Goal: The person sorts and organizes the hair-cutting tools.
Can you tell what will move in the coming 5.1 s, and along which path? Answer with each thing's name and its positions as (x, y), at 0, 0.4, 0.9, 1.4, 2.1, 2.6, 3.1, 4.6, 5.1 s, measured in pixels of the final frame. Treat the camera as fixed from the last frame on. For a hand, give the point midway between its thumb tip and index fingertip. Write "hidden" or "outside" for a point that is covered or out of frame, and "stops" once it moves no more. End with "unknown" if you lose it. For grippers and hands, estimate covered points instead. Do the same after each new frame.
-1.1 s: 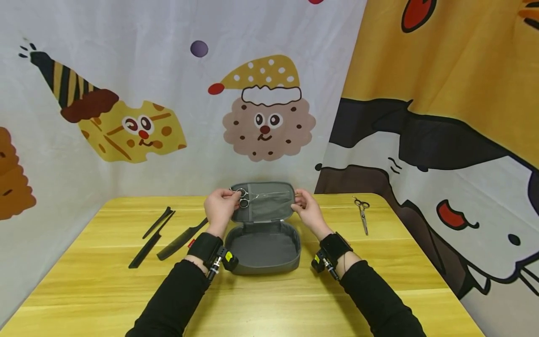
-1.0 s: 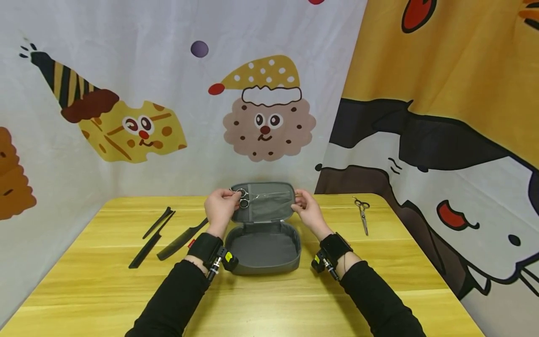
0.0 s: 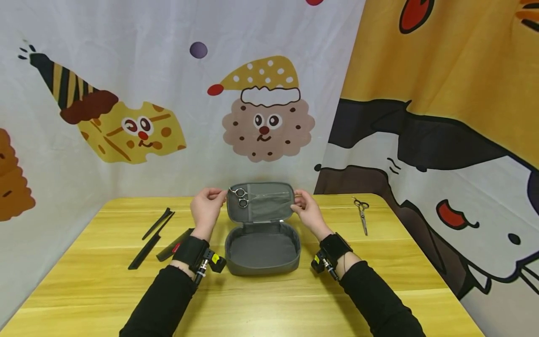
left hand: (224, 192) (224, 197) (230, 203) (229, 203) (230, 203) (231, 206) (233, 209) (235, 215) (235, 214)
right hand: (293, 200) (293, 200) (293, 200) (293, 200) (292, 200) (293, 202) (292, 206) (291, 211) (291, 211)

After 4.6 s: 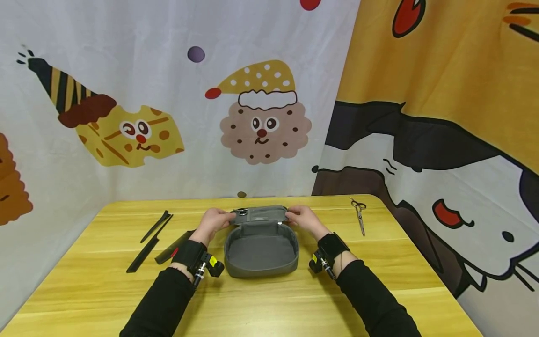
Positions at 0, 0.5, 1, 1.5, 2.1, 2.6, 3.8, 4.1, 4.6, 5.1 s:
left hand: (234, 217) (233, 216) (231, 215) (229, 212) (224, 210) (224, 211) (241, 226) (245, 230) (253, 234) (256, 237)

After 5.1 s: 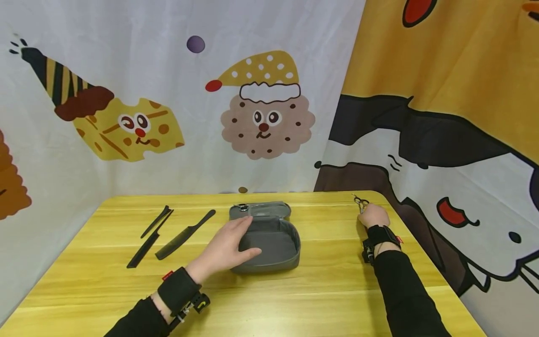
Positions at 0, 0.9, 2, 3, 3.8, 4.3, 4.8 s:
silver hair scissors: (362, 209) (362, 208) (356, 211) (322, 199) (299, 200) (286, 211) (278, 218)
left hand: (257, 235) (274, 235) (283, 231) (279, 216) (267, 208) (260, 198) (263, 201)
right hand: (367, 219) (368, 216) (362, 218) (326, 204) (303, 207) (292, 218) (286, 226)

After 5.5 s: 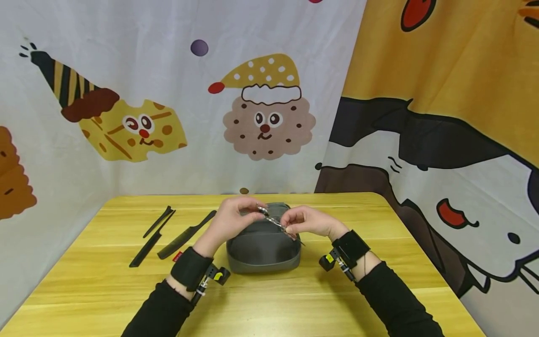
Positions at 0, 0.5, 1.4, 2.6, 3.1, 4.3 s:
silver hair scissors: (275, 222) (275, 224) (275, 221) (253, 214) (241, 210) (222, 211)
left hand: (267, 214) (265, 219) (260, 219) (235, 215) (224, 212) (206, 213)
right hand: (286, 232) (286, 232) (285, 222) (295, 204) (298, 207) (293, 210)

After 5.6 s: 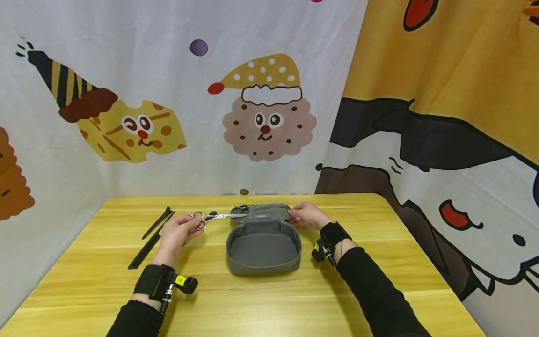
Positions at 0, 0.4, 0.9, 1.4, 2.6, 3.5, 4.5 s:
silver hair scissors: (217, 217) (216, 217) (216, 217) (219, 217) (229, 214) (241, 214) (245, 212)
left hand: (201, 219) (201, 219) (203, 219) (203, 219) (214, 218) (225, 218) (228, 216)
right hand: (290, 213) (290, 212) (291, 209) (291, 206) stops

